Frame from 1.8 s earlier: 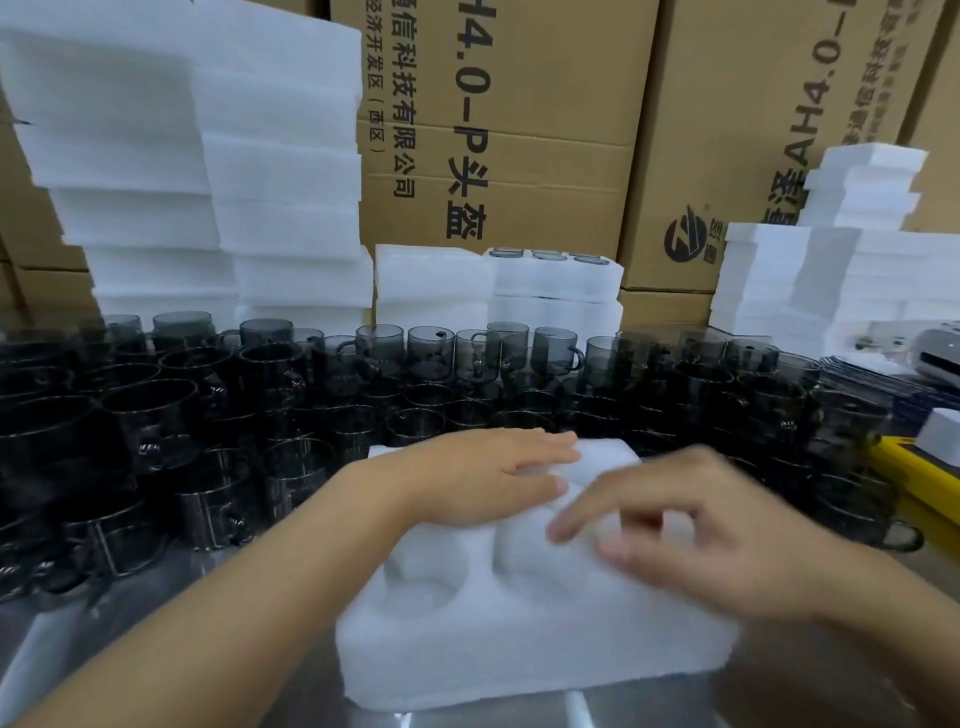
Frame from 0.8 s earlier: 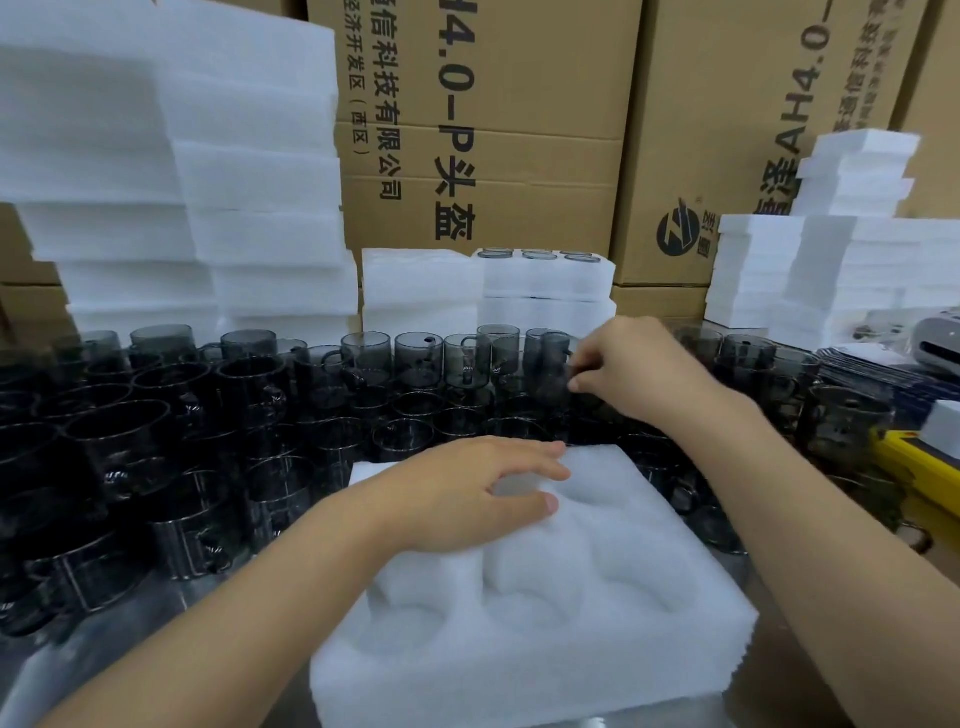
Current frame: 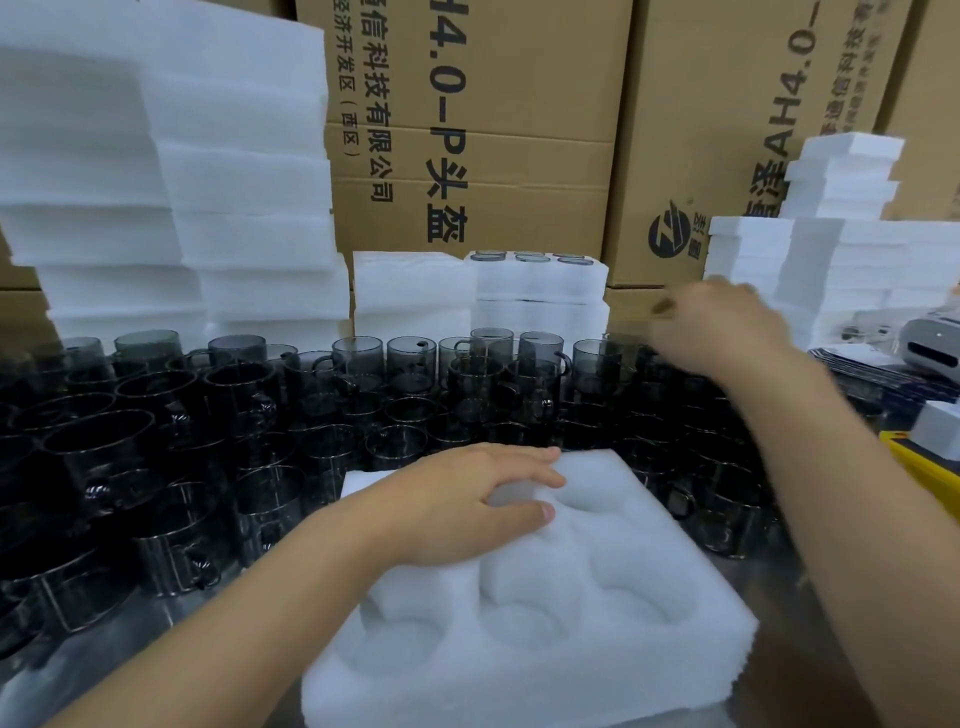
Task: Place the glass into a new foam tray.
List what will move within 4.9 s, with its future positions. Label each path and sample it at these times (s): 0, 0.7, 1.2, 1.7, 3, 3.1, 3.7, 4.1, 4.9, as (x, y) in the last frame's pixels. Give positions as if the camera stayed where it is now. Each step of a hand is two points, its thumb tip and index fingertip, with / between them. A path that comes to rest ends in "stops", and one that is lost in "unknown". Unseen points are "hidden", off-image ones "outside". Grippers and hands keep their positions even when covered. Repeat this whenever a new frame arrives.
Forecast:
smoky gray glass mug: hidden (725, 378) (666, 372) (569, 387) (513, 382) (512, 381) (492, 386) (495, 384) (512, 374)
left hand: (554, 505)/(579, 474) (557, 505)/(582, 473) (555, 501)/(580, 470) (552, 501)/(578, 472) (511, 429)/(491, 369) (505, 423)/(484, 375) (456, 368)/(471, 381) (454, 368)/(467, 375) (468, 371)/(467, 387)
right hand: (660, 317)/(658, 301) (753, 390)/(741, 385) (691, 386)/(693, 375) (592, 377)/(573, 362) (540, 336)/(536, 314) (544, 335)/(531, 312) (509, 353)/(476, 358) (510, 348)/(479, 373) (522, 332)/(485, 371)

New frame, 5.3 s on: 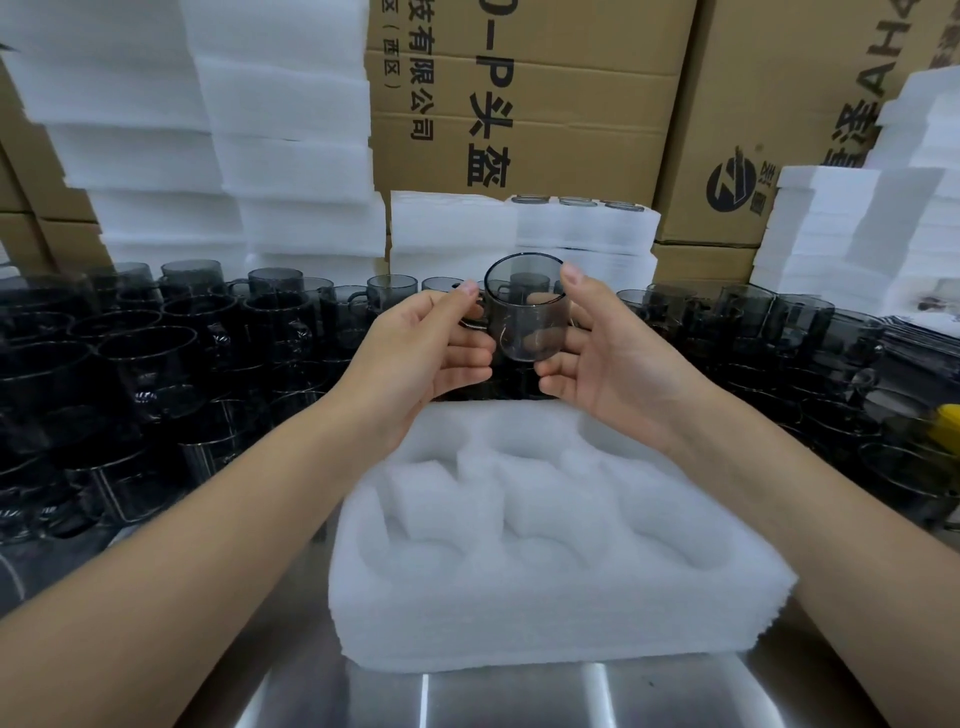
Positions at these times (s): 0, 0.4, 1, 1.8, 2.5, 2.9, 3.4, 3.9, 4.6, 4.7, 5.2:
smoky gray glass mug: (525, 308) (505, 324) (508, 372) (421, 414) (427, 423) (429, 435) stops
smoky gray glass mug: hidden hidden hidden hidden hidden hidden (547, 347) (558, 344) (499, 287) (492, 293) (507, 318)
left hand: (475, 282)/(485, 312) (476, 334)/(471, 364) (516, 418)/(548, 295) (446, 452)/(467, 372) (448, 447)/(456, 372) (434, 459)/(457, 383) (479, 452)/(503, 406) (519, 407)/(530, 409) (492, 275)/(497, 292) (481, 272)/(501, 297) (505, 336)/(513, 280)
right hand: (561, 270)/(517, 305) (539, 283)/(515, 313) (519, 307)/(484, 353) (522, 300)/(492, 362) (438, 387)/(443, 407) (437, 416)/(439, 418) (543, 281)/(525, 276) (561, 361)/(554, 315) (497, 362)/(497, 315) (497, 373)/(493, 327) (493, 371)/(495, 262)

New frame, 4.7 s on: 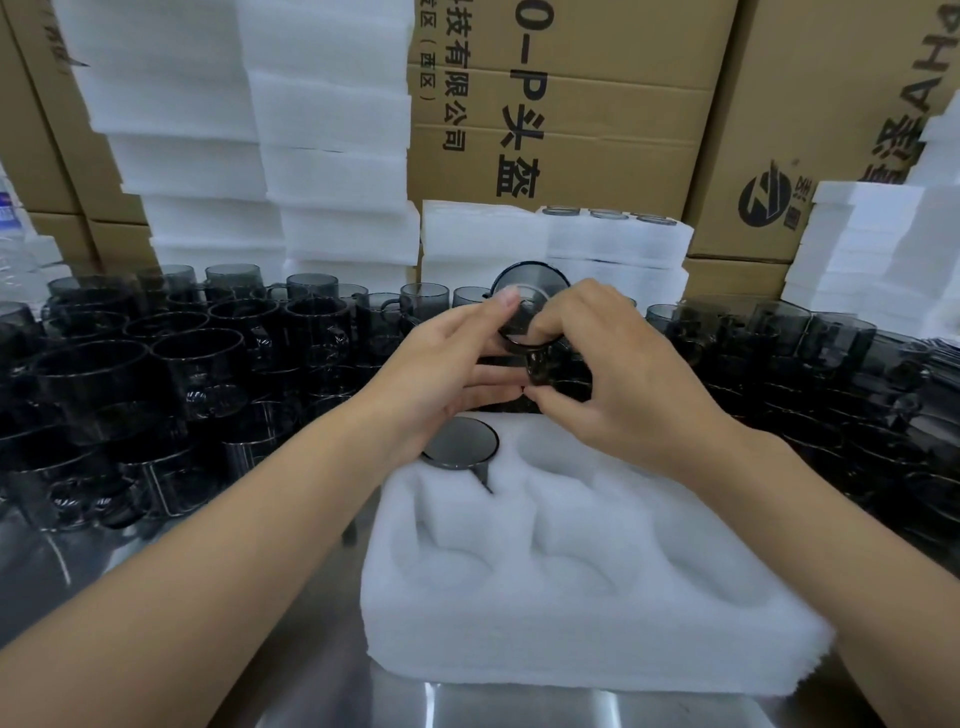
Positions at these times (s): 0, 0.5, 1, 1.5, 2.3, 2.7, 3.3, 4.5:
smoky gray glass mug: (531, 306) (545, 332) (567, 319) (566, 310) (548, 319) (573, 398) (558, 433) (559, 448)
left hand: (523, 287)/(538, 310) (544, 349)/(552, 295) (543, 369)/(530, 289) (538, 376)/(541, 320) (534, 352)/(541, 339) (535, 305)/(544, 358) (572, 414)/(552, 425) (553, 467)/(557, 428)
right hand: (532, 385)/(531, 340) (529, 384)/(535, 276) (537, 345)/(580, 276) (537, 328)/(569, 247) (537, 367)/(548, 254) (589, 399)/(542, 346) (561, 451)/(523, 400) (554, 432)/(543, 414)

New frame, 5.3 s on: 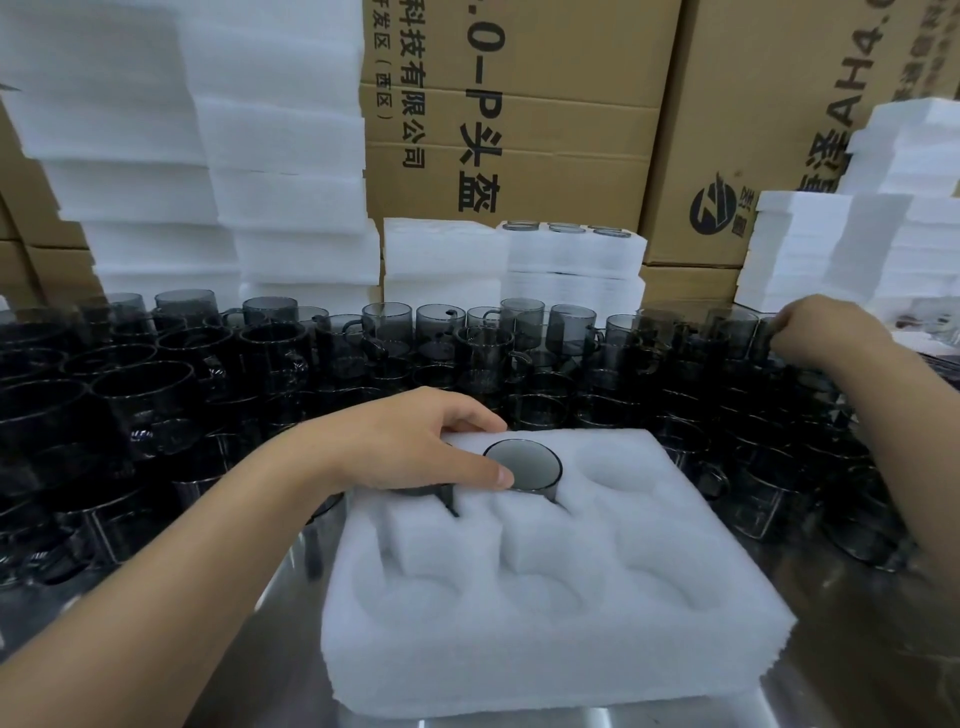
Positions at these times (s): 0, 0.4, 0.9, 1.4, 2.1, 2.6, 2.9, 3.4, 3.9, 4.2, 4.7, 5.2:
smoky gray glass mug: (770, 339) (772, 341) (775, 342) (763, 273) (488, 363) (471, 348) (480, 355) (488, 380) (514, 365) (517, 350) (503, 345) (515, 358)
smoky gray glass mug: hidden hidden hidden (738, 282) (568, 366) (564, 373) (567, 373) (578, 370) stops
left hand: (515, 488)/(518, 442) (516, 486)/(517, 443) (513, 486)/(518, 440) (513, 484)/(519, 441) (543, 403)/(499, 345) (512, 369)/(472, 335) (517, 393)/(484, 339) (497, 431)/(509, 339) (520, 418)/(508, 317) (521, 375)/(514, 320) (461, 329)/(499, 335) (467, 350)/(509, 358)
right hand: (790, 342)/(783, 344) (783, 356)/(812, 337) (819, 353)/(819, 351) (830, 258)/(847, 272) (533, 336)/(516, 335) (562, 378)/(559, 346) (560, 373)/(541, 343) (599, 319)/(550, 291) (535, 323)/(504, 349) (549, 318)/(515, 350) (535, 313)/(518, 360) (490, 397)/(497, 312)

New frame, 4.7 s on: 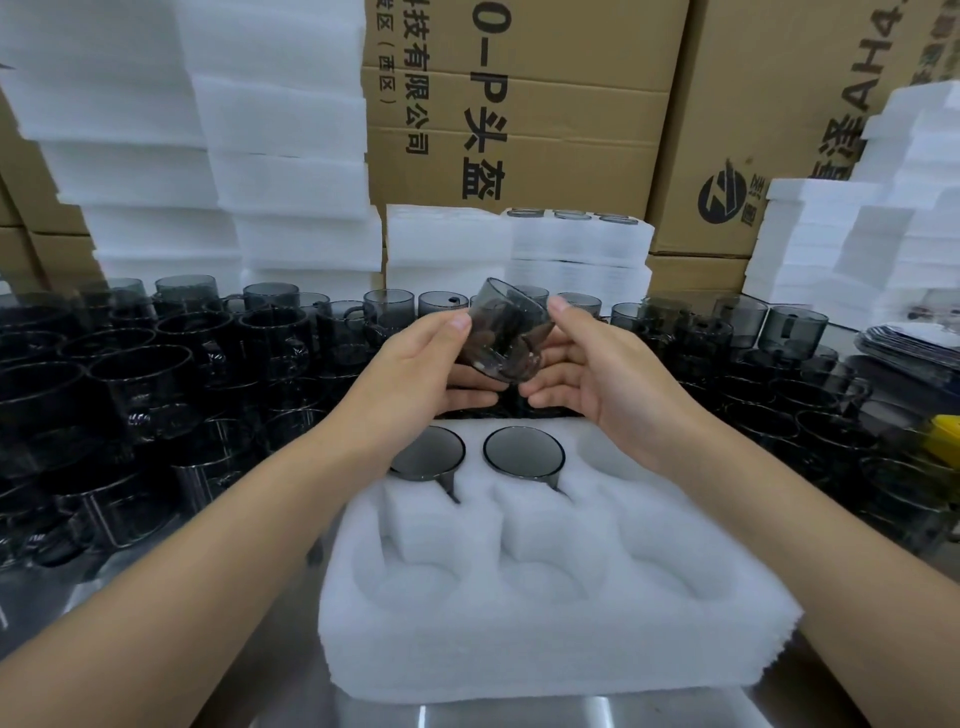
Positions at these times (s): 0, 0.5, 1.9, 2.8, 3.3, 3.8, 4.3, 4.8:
smoky gray glass mug: (506, 330) (519, 343) (629, 439) (620, 453) (614, 462) stops
smoky gray glass mug: (583, 357) (583, 357) (583, 357) (583, 357) (582, 356) (538, 304) (508, 354) (527, 350)
left hand: (463, 314)/(501, 321) (469, 336)/(512, 344) (500, 344)/(525, 344) (504, 357)/(530, 362) (506, 365)/(529, 366) (483, 323)/(504, 334) (467, 311)/(507, 350) (454, 304)/(506, 335)
right hand: (539, 298)/(521, 346) (492, 383)/(500, 296) (650, 490)/(547, 415) (607, 474)/(584, 440) (572, 368)/(575, 353) (540, 326)/(551, 327) (489, 413)/(508, 262) (517, 400)/(504, 277)

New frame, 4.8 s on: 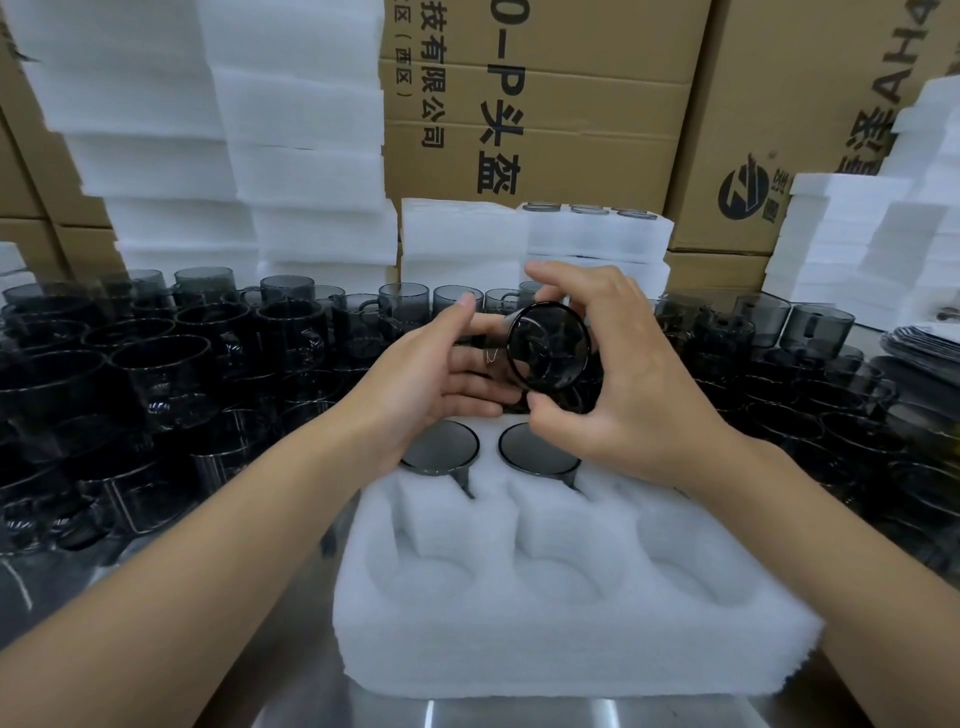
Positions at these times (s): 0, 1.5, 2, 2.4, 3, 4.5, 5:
smoky gray glass mug: (545, 345) (526, 330) (508, 332) (505, 344) (432, 499) (424, 549) (424, 549)
left hand: (471, 297)/(523, 329) (523, 333)/(492, 321) (490, 269)/(515, 328) (480, 315)/(521, 322) (363, 524)/(470, 441) (553, 395)/(559, 336) (565, 443)/(583, 390)
right hand: (534, 396)/(524, 270) (530, 385)/(520, 268) (520, 377)/(513, 281) (493, 386)/(511, 270) (405, 569)/(378, 425) (565, 366)/(548, 381) (806, 345)/(835, 324)

